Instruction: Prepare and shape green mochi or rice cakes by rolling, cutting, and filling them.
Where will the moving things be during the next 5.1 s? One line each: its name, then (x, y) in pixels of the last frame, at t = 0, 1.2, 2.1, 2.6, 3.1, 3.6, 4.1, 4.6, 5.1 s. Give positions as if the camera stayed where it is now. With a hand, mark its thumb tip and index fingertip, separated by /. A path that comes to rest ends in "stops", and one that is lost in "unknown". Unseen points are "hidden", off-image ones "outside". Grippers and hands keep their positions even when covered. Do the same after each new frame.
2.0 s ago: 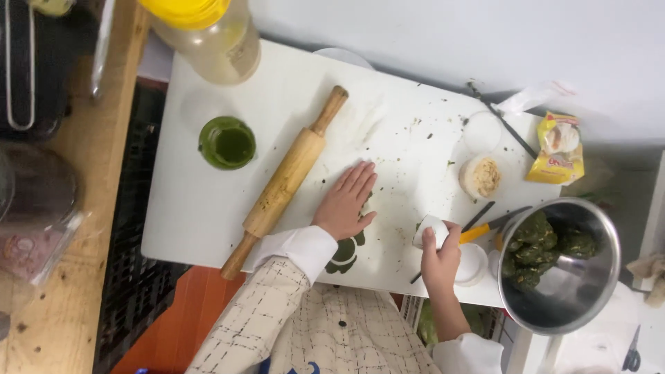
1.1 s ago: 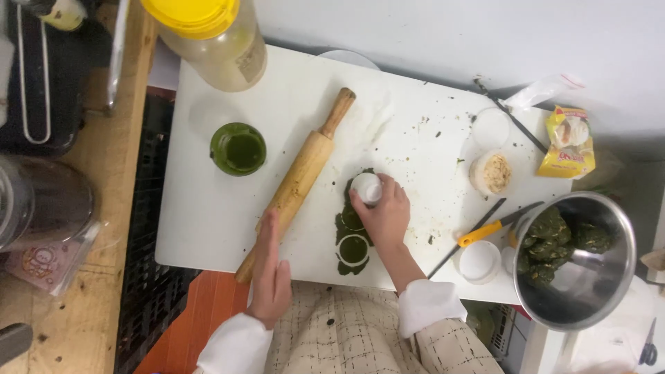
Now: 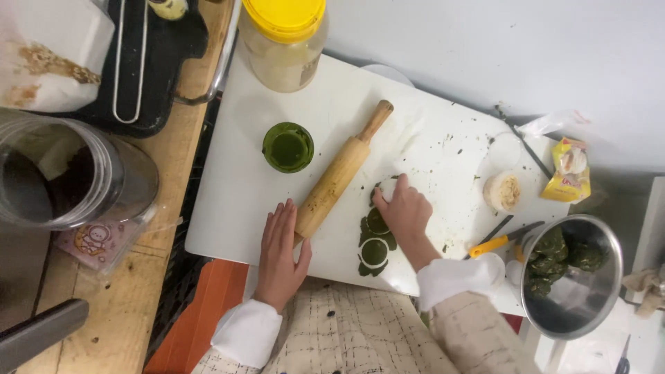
small white cutter cup: (390, 191) (458, 198) stops
small green dough scrap: hidden hidden hidden (382, 199) (376, 201) (375, 201) (384, 201) (366, 198) (368, 198)
left hand: (305, 240)/(291, 205) (335, 246)/(341, 219) (373, 199)/(379, 193) (378, 204)/(380, 197) (380, 205)/(377, 198) (377, 204)/(377, 201) (384, 203)/(386, 201) (373, 203)/(370, 197) (368, 205)/(369, 191)
right hand: (375, 191)/(401, 194) (454, 188)/(470, 191) (409, 209)/(414, 204) (407, 213)/(409, 207) (414, 214)/(411, 208) (409, 210)/(413, 208) (400, 204)/(402, 194) (401, 202)/(401, 196) (396, 198)/(398, 195)

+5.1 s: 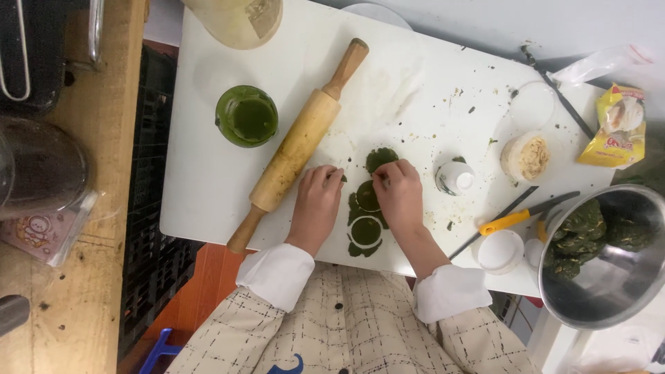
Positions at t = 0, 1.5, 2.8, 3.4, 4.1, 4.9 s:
lump of green dough trimmings: (364, 213) (364, 213) (364, 213) (364, 213) (369, 218) (385, 223)
left hand: (342, 187)/(342, 171) (373, 183)/(374, 157) (363, 179)/(374, 159) (354, 220)/(358, 199) (353, 222)/(355, 210) (396, 224)/(392, 219)
right hand: (377, 178)/(379, 174) (390, 183)/(399, 158) (400, 182)/(401, 162) (407, 211)/(410, 204) (389, 228)/(393, 216) (390, 234)/(395, 226)

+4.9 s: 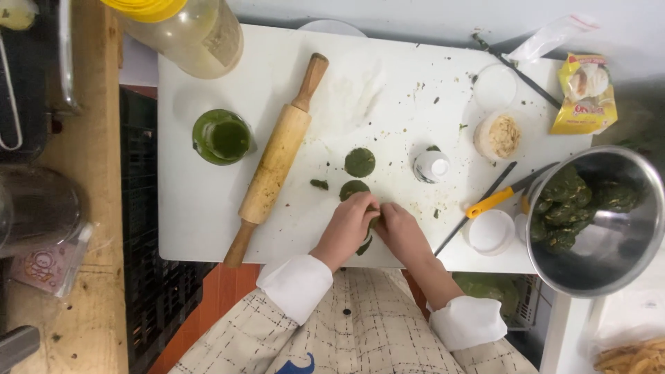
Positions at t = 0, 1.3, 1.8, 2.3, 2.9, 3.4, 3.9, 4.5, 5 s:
small white cutter cup: (431, 165) (431, 165) (431, 165) (431, 165) (431, 165) (431, 165) (431, 165) (448, 199) (457, 201)
lump of green dough trimmings: (372, 213) (284, 250) (293, 252) (285, 250) (282, 243) (280, 237) (314, 234) (359, 229) (415, 210)
small green dough scrap: (319, 184) (319, 184) (319, 184) (319, 184) (319, 184) (310, 200) hidden hidden hidden
curved green dough strip: (364, 247) (351, 254) (335, 254) (327, 247) hidden hidden hidden hidden hidden
left hand: (376, 211)/(371, 206) (282, 228)/(282, 246) (289, 233)/(304, 228) (281, 231)/(298, 227) (294, 228)/(305, 236) (268, 215)/(282, 231) (278, 206)/(285, 238) (353, 200)/(370, 223) (439, 200)/(441, 193)
right hand: (377, 223)/(381, 214) (344, 259)/(368, 244) (338, 260)/(344, 251) (333, 253)/(335, 243) (294, 263)/(289, 245) (302, 208)/(300, 202) (357, 224)/(356, 202) (468, 195)/(453, 177) (495, 198)/(473, 180)

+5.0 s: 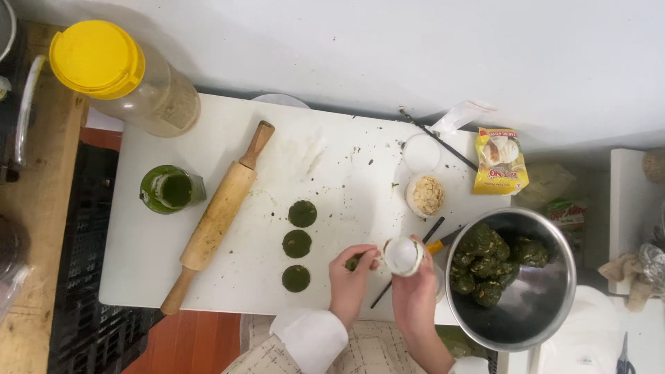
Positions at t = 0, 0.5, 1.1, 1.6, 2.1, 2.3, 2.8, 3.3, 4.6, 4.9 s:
wooden rolling pin: (218, 217) (218, 217) (218, 217) (192, 215) (259, 210) (373, 246) (397, 270) (371, 254) stops
small white cutter cup: (402, 256) (367, 242) (364, 158) stops
lump of green dough trimmings: (352, 264) (330, 260) (255, 289) (180, 318) (184, 320) (239, 297) (362, 246) stops
left hand: (374, 254)/(378, 248) (348, 244)/(354, 236) (257, 254)/(263, 282) (197, 277)/(214, 292) (195, 288)/(219, 308) (284, 280)/(300, 265) (370, 266)/(375, 235) (372, 300)/(358, 260) (370, 307)/(370, 274) (374, 312)/(361, 266)
right hand: (422, 255)/(408, 237) (382, 242)/(368, 226) (346, 161)/(365, 142) (201, 174)/(242, 177) (273, 188)/(294, 170) (387, 218)/(401, 194) (396, 249)/(422, 233) (369, 231)/(404, 213) (381, 232)/(396, 206) (370, 228)/(389, 204)

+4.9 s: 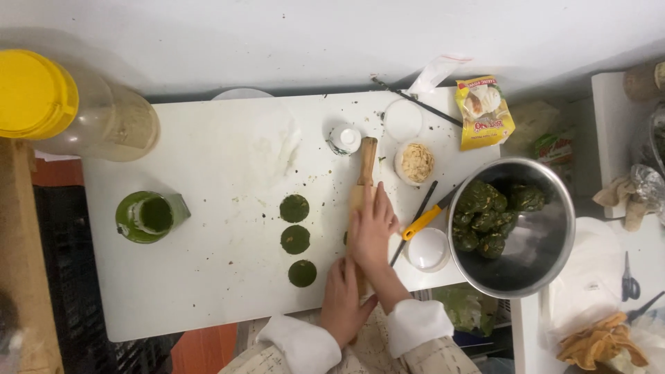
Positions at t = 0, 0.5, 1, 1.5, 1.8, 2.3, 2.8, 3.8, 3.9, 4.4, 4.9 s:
wooden rolling pin: (359, 239) (341, 237) (325, 248) (321, 264) (323, 266) (314, 263) (316, 268) (296, 252) (302, 256) (302, 262) (282, 267)
lump of green dough trimmings: (346, 239) (352, 247) (362, 242) (332, 224) stops
left hand: (378, 293)/(355, 253) (337, 287)/(324, 246) (316, 308)/(303, 252) (289, 310)/(296, 263) (303, 312)/(306, 264) (291, 322)/(279, 277) (275, 315)/(264, 304) (270, 299)/(250, 298) (271, 303)/(252, 302) (273, 311)/(258, 307) (233, 333)/(224, 325)
right hand: (355, 213)/(369, 185) (378, 254)/(374, 235) (374, 241)/(360, 233) (393, 226)/(400, 204) (361, 221)/(361, 197) (355, 217)/(344, 188) (357, 215)/(349, 186) (329, 187)/(322, 176) (341, 204)/(334, 189) (345, 209)/(338, 182) (379, 237)/(385, 210)

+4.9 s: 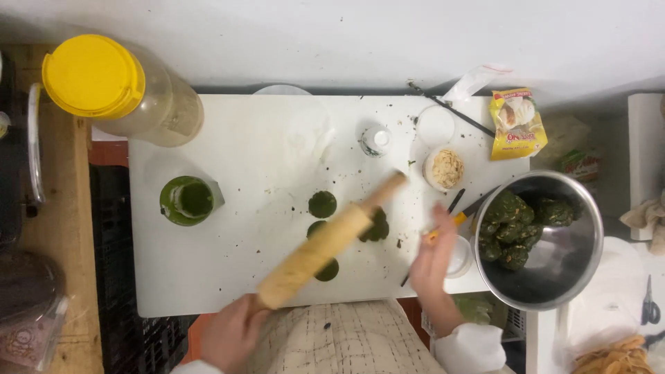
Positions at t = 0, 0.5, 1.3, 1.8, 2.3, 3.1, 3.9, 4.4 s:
wooden rolling pin: (315, 256) (255, 232) (261, 218) (262, 221) (263, 219) (264, 220) (268, 221) (261, 217)
small white cutter cup: (375, 140) (375, 140) (375, 140) (382, 195) (369, 225) (370, 224) (374, 222) (377, 217)
left hand: (265, 314)/(256, 306) (234, 296)/(226, 297) (245, 279)/(234, 278) (247, 287)/(231, 274) (251, 285)/(231, 273) (250, 286)/(230, 271) (253, 285)/(234, 278) (252, 287)/(227, 270)
right hand: (416, 236)/(423, 209) (344, 256)/(356, 222) (351, 234)/(362, 201) (364, 203)/(382, 175) (354, 234)/(376, 210) (351, 227)/(375, 215) (355, 221)/(379, 213) (367, 215)/(391, 212)

